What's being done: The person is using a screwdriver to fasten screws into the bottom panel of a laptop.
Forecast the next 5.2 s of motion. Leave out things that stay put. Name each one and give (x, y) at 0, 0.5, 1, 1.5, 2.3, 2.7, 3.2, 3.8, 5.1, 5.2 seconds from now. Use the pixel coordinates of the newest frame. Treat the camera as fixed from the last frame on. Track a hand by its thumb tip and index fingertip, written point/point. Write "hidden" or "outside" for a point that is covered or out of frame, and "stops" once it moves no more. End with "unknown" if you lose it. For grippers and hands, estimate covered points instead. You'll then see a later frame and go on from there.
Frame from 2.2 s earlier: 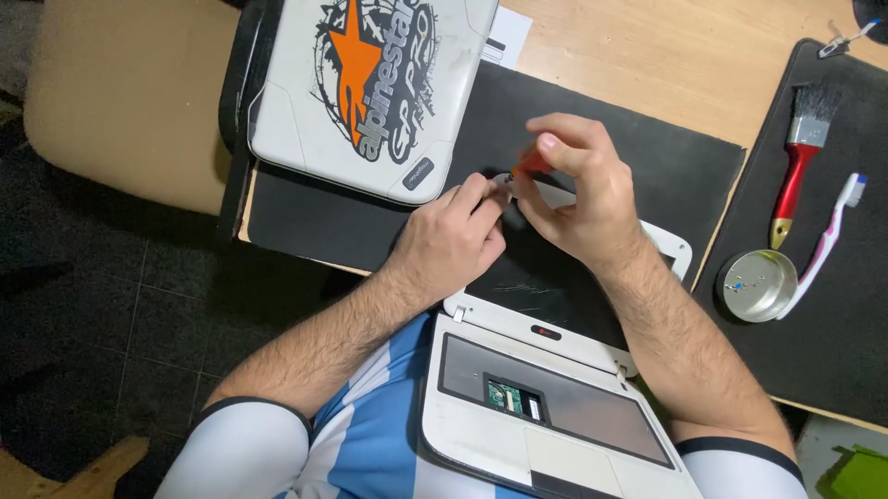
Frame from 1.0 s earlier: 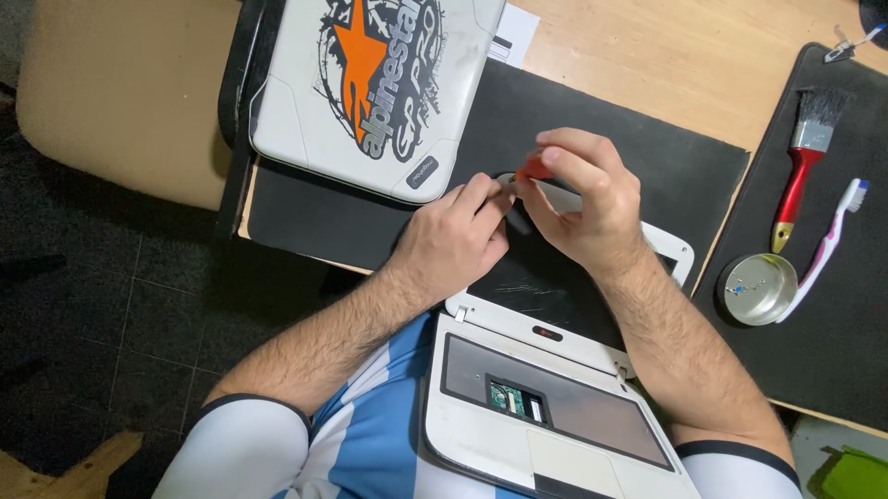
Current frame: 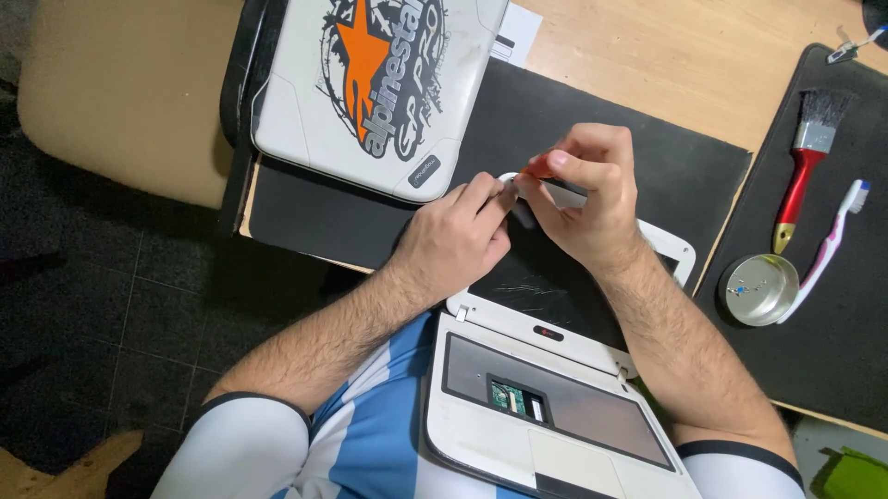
red and orange screwdriver: (538, 166) (535, 166) (529, 172) (696, 284) (841, 323) (845, 324) (878, 335) (772, 264) (505, 260) (505, 260)
tiny screw: hidden hidden hidden hidden hidden hidden (783, 301) (673, 285) (481, 308) (480, 308)
left hand: (498, 220)/(508, 204) (498, 218)/(509, 204) (500, 220)/(514, 198) (495, 236)/(519, 220) (480, 244)/(497, 231) (487, 243)/(499, 236) (483, 241)/(499, 232) (482, 248)/(500, 228) (460, 300)/(501, 216) (462, 303)/(500, 217)
right hand: (535, 165)/(555, 147) (524, 170)/(540, 146) (519, 175)/(537, 159) (649, 287)/(746, 269) (814, 310)/outside (815, 311)/outside (858, 320)/outside (754, 258)/(836, 252) (495, 286)/(515, 234) (495, 287)/(516, 235)

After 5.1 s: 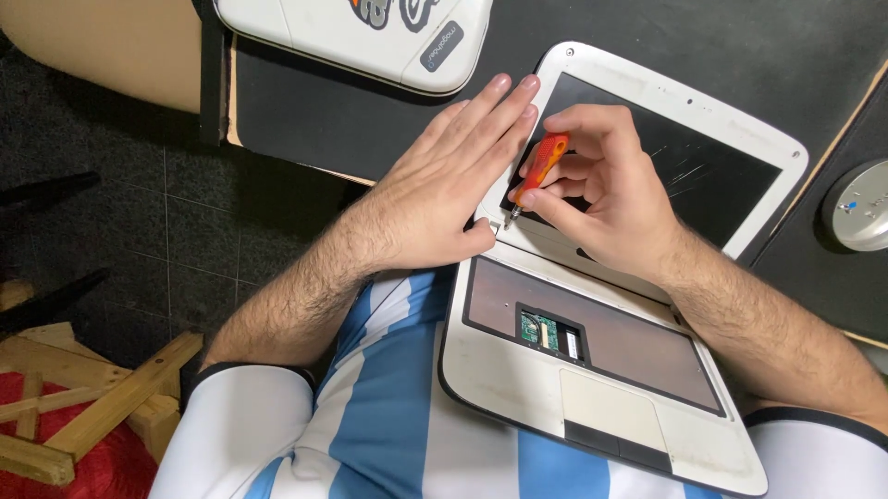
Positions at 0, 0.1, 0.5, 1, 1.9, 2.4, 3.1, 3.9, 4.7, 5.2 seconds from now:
red and orange screwdriver: (538, 166) (539, 167) (542, 167) (518, 235) (517, 244) (506, 243) (506, 235) stops
left hand: (483, 218)/(536, 107) (484, 221)/(535, 108) (492, 222)/(537, 107) (493, 217)/(537, 109) (502, 219)/(529, 109) (499, 218)/(526, 112) (502, 222)/(529, 110) stops
right hand: (524, 200)/(554, 130) (524, 202)/(554, 131) (527, 196)/(556, 129) (515, 244)/(515, 231) (546, 253)/(566, 268) (492, 260)/(552, 269) (557, 244)/(551, 265) (538, 243)/(537, 262) (546, 242)/(538, 256) (564, 245)/(539, 256)

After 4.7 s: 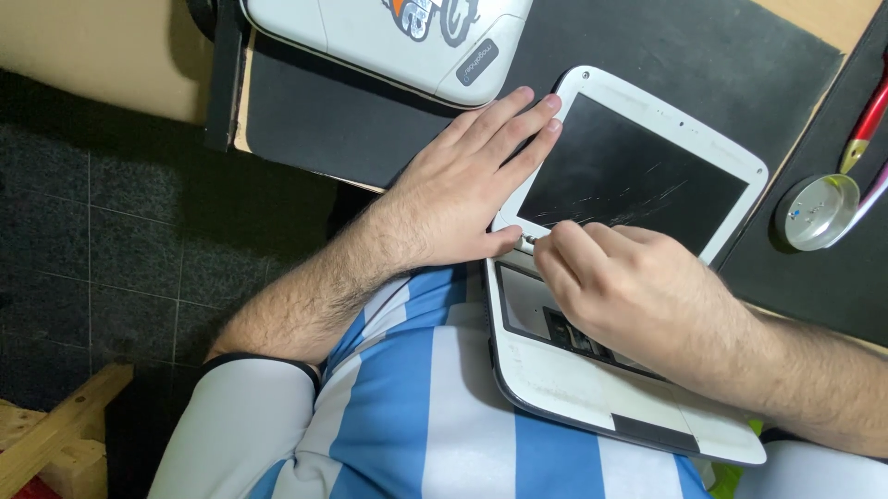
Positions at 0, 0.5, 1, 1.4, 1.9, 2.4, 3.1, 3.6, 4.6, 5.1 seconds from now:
red and orange screwdriver: (536, 241) (525, 241) (525, 242) (524, 242) (669, 279) (816, 316) (766, 326) (778, 304) (774, 247) (801, 243)
small white laptop with black underside: (608, 270) (607, 270) (607, 272) (607, 272) (596, 274) (598, 277) (607, 278) (641, 227) (640, 165) (650, 170)
left hand: (518, 230)/(559, 123) (518, 231)/(558, 122) (517, 227)/(556, 124) (517, 232)/(557, 123) (515, 229)/(563, 123) (522, 206)/(569, 125) (463, 273)/(553, 178) (526, 241)/(532, 173) (600, 184)/(620, 100) (590, 197)/(595, 85)
right hand: (578, 246)/(568, 259) (586, 249)/(563, 259) (577, 249)/(566, 258) (588, 254)/(567, 266) (591, 257)/(572, 264) (774, 325)/(794, 325) (685, 344)/(750, 338) (713, 288)/(769, 306) (712, 246)/(763, 243) (737, 226)/(778, 230)

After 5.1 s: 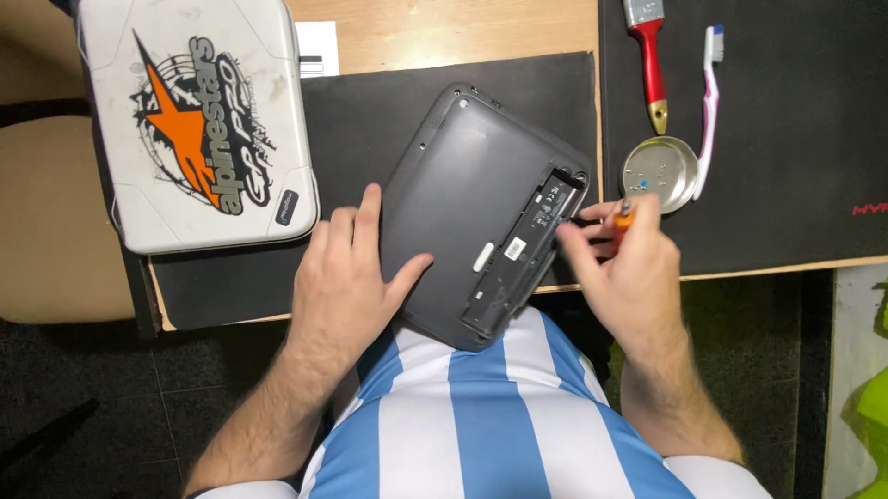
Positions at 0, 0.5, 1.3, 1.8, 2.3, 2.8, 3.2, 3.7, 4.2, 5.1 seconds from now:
red and orange screwdriver: (623, 222) (579, 153) (723, 220) (695, 188) (692, 115) (581, 28) (618, 20) (630, 1) (604, 1) (592, 23)
round metal tin of screws: (659, 175) (659, 175) (659, 175) (655, 175) (641, 118) (542, 56) stops
left hand: (429, 259)/(373, 187) (435, 299)/(435, 293) (474, 310)/(427, 233) (475, 302)/(477, 197) (478, 296)/(477, 192) (520, 243)/(510, 187) (478, 181)/(456, 150) (463, 164)/(443, 136) (460, 166)/(440, 137) (460, 160)/(444, 150)
right hand: (564, 230)/(602, 218) (537, 166)/(542, 123) (671, 204)/(715, 209) (644, 211)/(697, 186) (630, 158)/(690, 113) (539, 102)/(562, 17) (610, 30)/(614, 12) (612, 2)/outside (581, 12)/outside (568, 27)/outside

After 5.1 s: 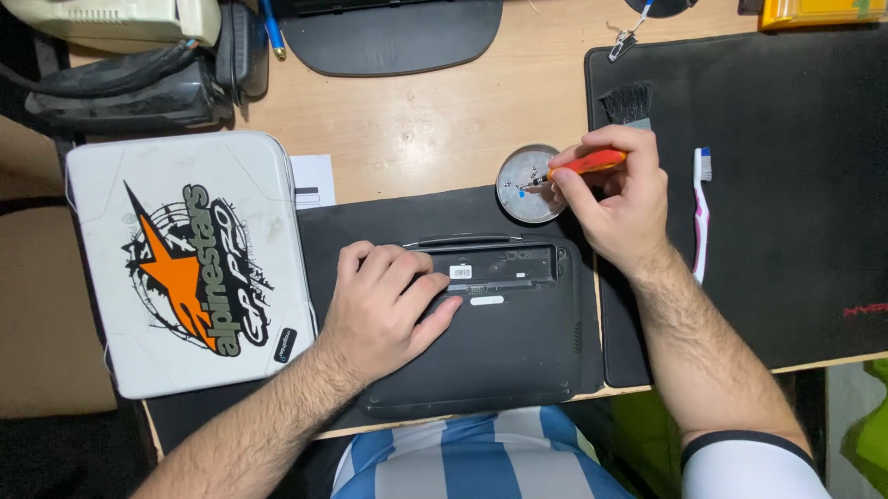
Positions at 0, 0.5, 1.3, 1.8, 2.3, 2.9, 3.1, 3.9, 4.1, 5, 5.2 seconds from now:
red and orange screwdriver: (583, 165) (583, 192) (563, 220) (565, 233) (567, 242) (556, 249) (549, 250) (537, 259) stops
left hand: (458, 296)/(442, 284) (502, 282)/(485, 287) (486, 263)/(486, 259) (494, 271)/(489, 267) (517, 323)/(501, 266) (517, 323)/(506, 260) (518, 322)/(507, 258) (528, 323)/(506, 251) (527, 323)/(504, 251) (519, 318)/(508, 258) (520, 319)/(508, 258)
right hand: (559, 166)/(590, 138) (560, 205)/(592, 155) (544, 234)/(577, 181) (544, 247)/(582, 200) (538, 244)/(578, 219) (531, 250)/(563, 240) (527, 250)/(556, 244) (531, 272)/(549, 268) (527, 267)/(539, 271) (520, 261)/(541, 274) (526, 260)/(548, 268)

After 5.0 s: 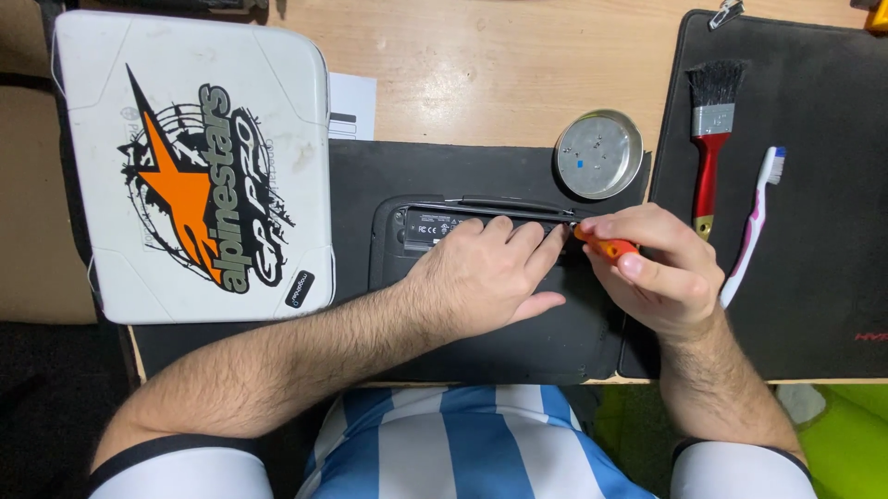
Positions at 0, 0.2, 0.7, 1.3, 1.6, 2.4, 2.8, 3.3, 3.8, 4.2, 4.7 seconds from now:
red and orange screwdriver: (604, 245) (605, 243) (604, 240) (604, 237) (601, 236) (603, 243) (697, 172) (679, 149) (665, 150) (691, 157) (562, 206)
left hand: (558, 299)/(556, 234) (559, 300)/(556, 234) (559, 298)/(557, 232) (560, 298)/(557, 233) (559, 299)/(556, 234) (560, 298)/(560, 229) (571, 312)/(570, 235) (568, 308)/(564, 241) (569, 308)/(568, 244) (556, 278)/(515, 276) (463, 267)/(439, 245)
right hand: (582, 240)/(616, 260) (586, 241)/(624, 255) (586, 240)/(621, 245) (577, 235)/(607, 243) (582, 231)/(615, 240) (579, 241)/(618, 249) (680, 169)/(740, 152) (667, 151)/(720, 118) (644, 152)/(700, 116) (678, 158)/(740, 128) (544, 205)/(593, 166)

